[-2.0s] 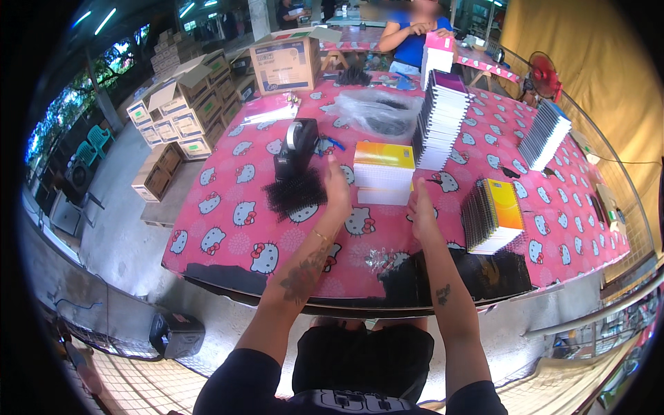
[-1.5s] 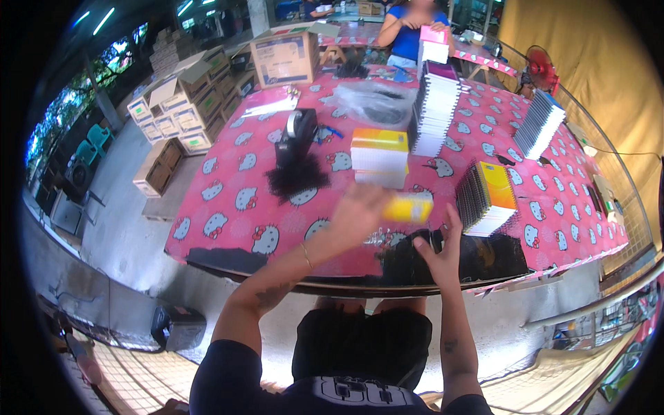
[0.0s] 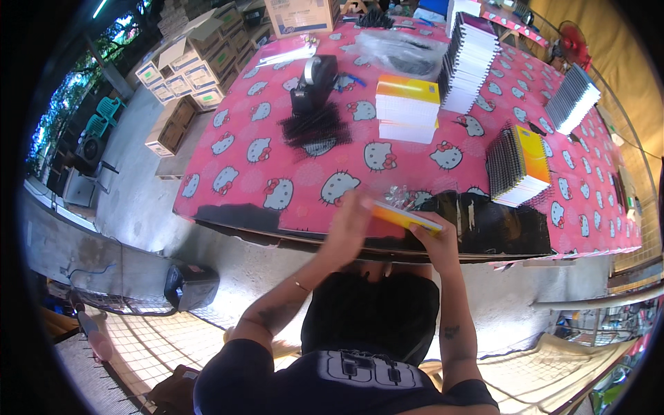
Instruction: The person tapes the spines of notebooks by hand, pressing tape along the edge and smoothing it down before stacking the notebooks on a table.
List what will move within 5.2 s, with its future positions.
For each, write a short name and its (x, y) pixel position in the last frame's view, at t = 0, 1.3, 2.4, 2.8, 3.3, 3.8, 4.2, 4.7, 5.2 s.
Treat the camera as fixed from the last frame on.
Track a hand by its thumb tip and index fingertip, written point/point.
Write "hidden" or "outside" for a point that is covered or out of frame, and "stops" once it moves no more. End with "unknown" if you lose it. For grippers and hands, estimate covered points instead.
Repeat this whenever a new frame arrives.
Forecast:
yellow notebook: (400, 218) (409, 217) (386, 211) (397, 218) (394, 224) (395, 229) (397, 232) (398, 232) (395, 227)
black spiral binding coil: (364, 201) (379, 200) (394, 202) (407, 204) (405, 209) (406, 213) (406, 213) (406, 213) (401, 207)
left hand: (366, 194)/(367, 191) (377, 208)/(383, 193) (385, 219)/(386, 191) (396, 212)/(401, 194) (389, 209)/(398, 195) (385, 208)/(392, 198) stops
right hand: (415, 226)/(414, 215) (415, 224)/(414, 213) (401, 223)/(405, 209) (410, 225)/(417, 217) (403, 226)/(412, 220) (414, 230)/(426, 213) (521, 306)/(538, 296) (563, 279)/(560, 265) (492, 325)/(498, 303)

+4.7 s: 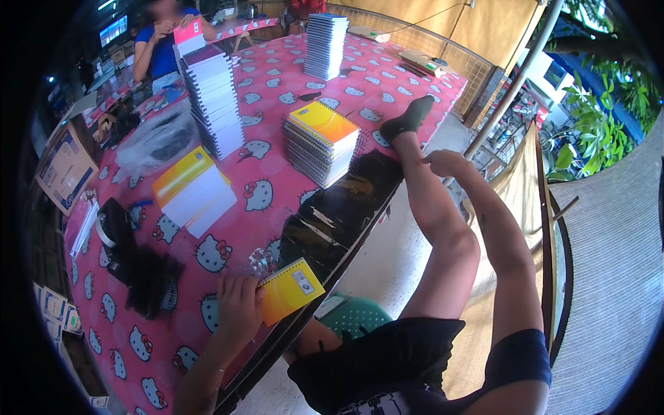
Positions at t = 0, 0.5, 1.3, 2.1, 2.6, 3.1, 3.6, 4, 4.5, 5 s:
yellow notebook: (286, 292) (279, 293) (263, 283) (261, 288) (258, 293) (267, 290) (280, 292) (320, 108) (318, 121) (318, 121)
yellow notebook: (183, 174) (183, 174) (183, 174) (183, 174) (183, 174) (183, 174) (183, 174) (183, 174) (183, 174) (284, 257)
black spiral binding coil: (274, 276) (265, 277) (225, 283) (244, 288) (249, 289) (255, 282) (261, 280) (305, 117) (306, 129) (306, 129)
left hand: (260, 292)/(255, 283) (262, 292)/(257, 281) (248, 285)/(239, 276) (279, 292)/(235, 266) (267, 291)/(245, 271) (268, 282)/(261, 271) (274, 287)/(270, 274) (309, 133)/(316, 122) (278, 157)/(281, 140) (264, 261)/(261, 246)
right hand: (433, 169)/(419, 164) (428, 260)/(411, 244) (274, 281)/(261, 270) (268, 289)/(254, 283) (266, 292)/(255, 285) (284, 272)/(273, 268) (282, 269)/(281, 259) (343, 145)/(344, 117) (360, 150)/(367, 113) (296, 252)/(286, 220)

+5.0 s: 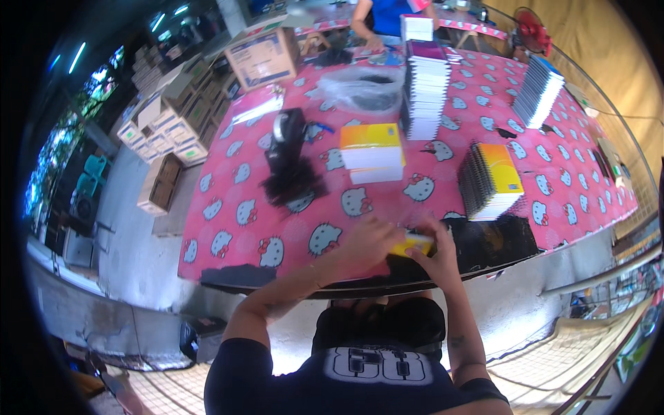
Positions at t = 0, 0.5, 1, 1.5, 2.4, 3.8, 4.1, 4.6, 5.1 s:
yellow notebook: (405, 245) (395, 245) (393, 247) (395, 247) (390, 250) (384, 252) (384, 253) (382, 250) (388, 255)
black spiral binding coil: hidden hidden (329, 234) (346, 236) (356, 235) (362, 241) (362, 240) (369, 239) (381, 245)
left hand: (390, 236)/(397, 226) (310, 194)/(310, 182) (345, 233)/(343, 223) (352, 239)/(353, 229) (362, 239)/(363, 229) (381, 269)/(372, 230) (387, 277)/(386, 239) (390, 283)/(398, 242) (397, 255)/(398, 245)
right hand: (415, 249)/(427, 222) (400, 255)/(398, 241) (399, 255)/(394, 242) (401, 254)/(395, 241) (398, 256)/(392, 244) (391, 257)/(384, 243) (390, 261)/(384, 252) (392, 256)/(386, 242) (400, 262)/(398, 249)

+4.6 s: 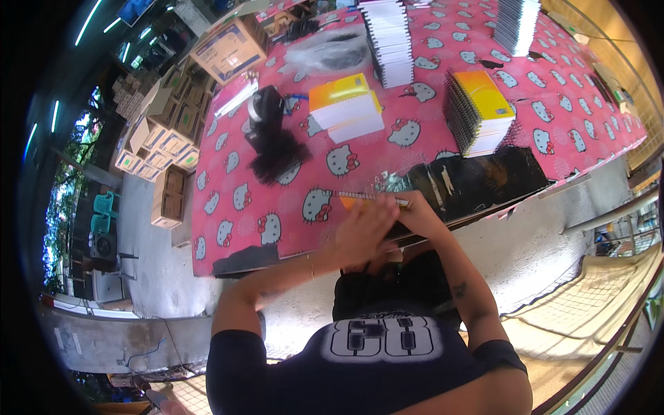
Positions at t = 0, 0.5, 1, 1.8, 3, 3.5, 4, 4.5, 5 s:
yellow notebook: (375, 203) (379, 207) (386, 207) (485, 78) (483, 92) stops
yellow notebook: (339, 90) (339, 90) (339, 90) (339, 90) (386, 198) (398, 193) (401, 193) (400, 195) (401, 201)
black spiral binding coil: (360, 195) (370, 198) (383, 199) (505, 70) (494, 90) hidden hidden hidden hidden
black spiral binding coil: hidden hidden hidden hidden hidden hidden (344, 192) (350, 189) (367, 186)
left hand: (393, 237)/(390, 192) (389, 205)/(389, 195) (388, 206)/(388, 198) (476, 58)/(477, 44) (376, 205)/(374, 182) (298, 161)/(293, 151) (352, 192)/(350, 183) (358, 188)/(357, 178) (384, 205)/(360, 169)
right hand: (387, 208)/(379, 194) (395, 212)/(392, 200) (411, 203)/(409, 200) (504, 87)/(497, 66) (390, 205)/(393, 189) (403, 199)/(399, 185) stops

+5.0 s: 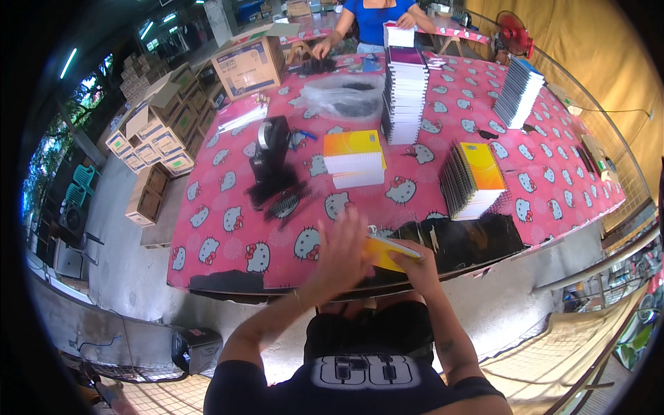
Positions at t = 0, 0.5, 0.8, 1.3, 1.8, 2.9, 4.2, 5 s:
yellow notebook: (390, 253) (392, 259) (390, 251) (394, 253) (385, 253) (389, 257) (482, 165) (482, 165)
yellow notebook: (352, 143) (352, 143) (352, 143) (352, 143) (352, 143) (352, 143) (352, 143) (387, 254)
black spiral binding coil: (363, 236) (366, 243) (376, 243) (376, 243) (368, 241) (379, 250) (469, 165) (469, 165)
left hand: (376, 255)/(360, 218) (383, 266)/(377, 225) (391, 271)/(388, 240) (400, 269)/(395, 230) (404, 278)/(402, 240) (397, 263)/(398, 252) (397, 162)/(404, 146) (314, 203)/(310, 197)
right hand: (391, 254)/(390, 243) (390, 260)/(387, 247) (395, 257)/(390, 246) (394, 258)/(388, 247) (388, 265)/(385, 257) (412, 260)/(410, 257) (522, 217)/(540, 198) (395, 257)/(400, 241)

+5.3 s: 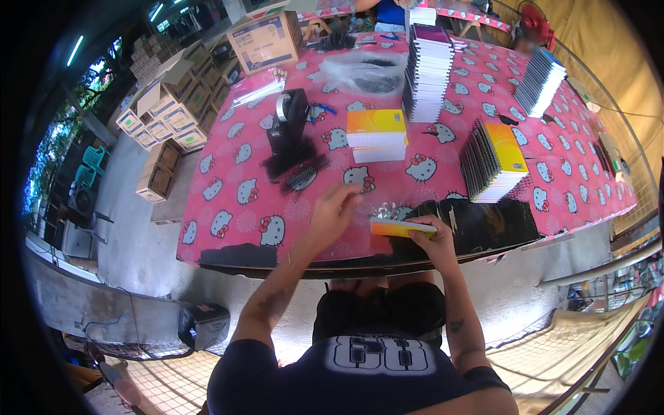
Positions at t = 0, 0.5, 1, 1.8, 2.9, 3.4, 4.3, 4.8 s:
yellow notebook: (403, 228) (400, 227) (400, 227) (401, 230) (412, 238) (418, 230) (411, 229) (411, 232)
black spiral binding coil: (350, 201) (351, 216) (356, 214) (365, 217) (388, 223) (400, 221) (402, 220) (397, 216)
left hand: (354, 199)/(356, 186) (355, 220)/(357, 209) (360, 221)/(363, 210) (371, 225)/(377, 212) (409, 245)/(404, 205) (415, 256)/(416, 221) (417, 232)/(419, 218) (416, 230)/(416, 224)
right hand: (409, 233)/(412, 222) (407, 232)/(407, 223) (408, 231)/(407, 224) (409, 235)/(406, 225) (412, 241)/(408, 226) (414, 231)/(410, 217) (409, 238)/(409, 225) (433, 232)/(431, 229)

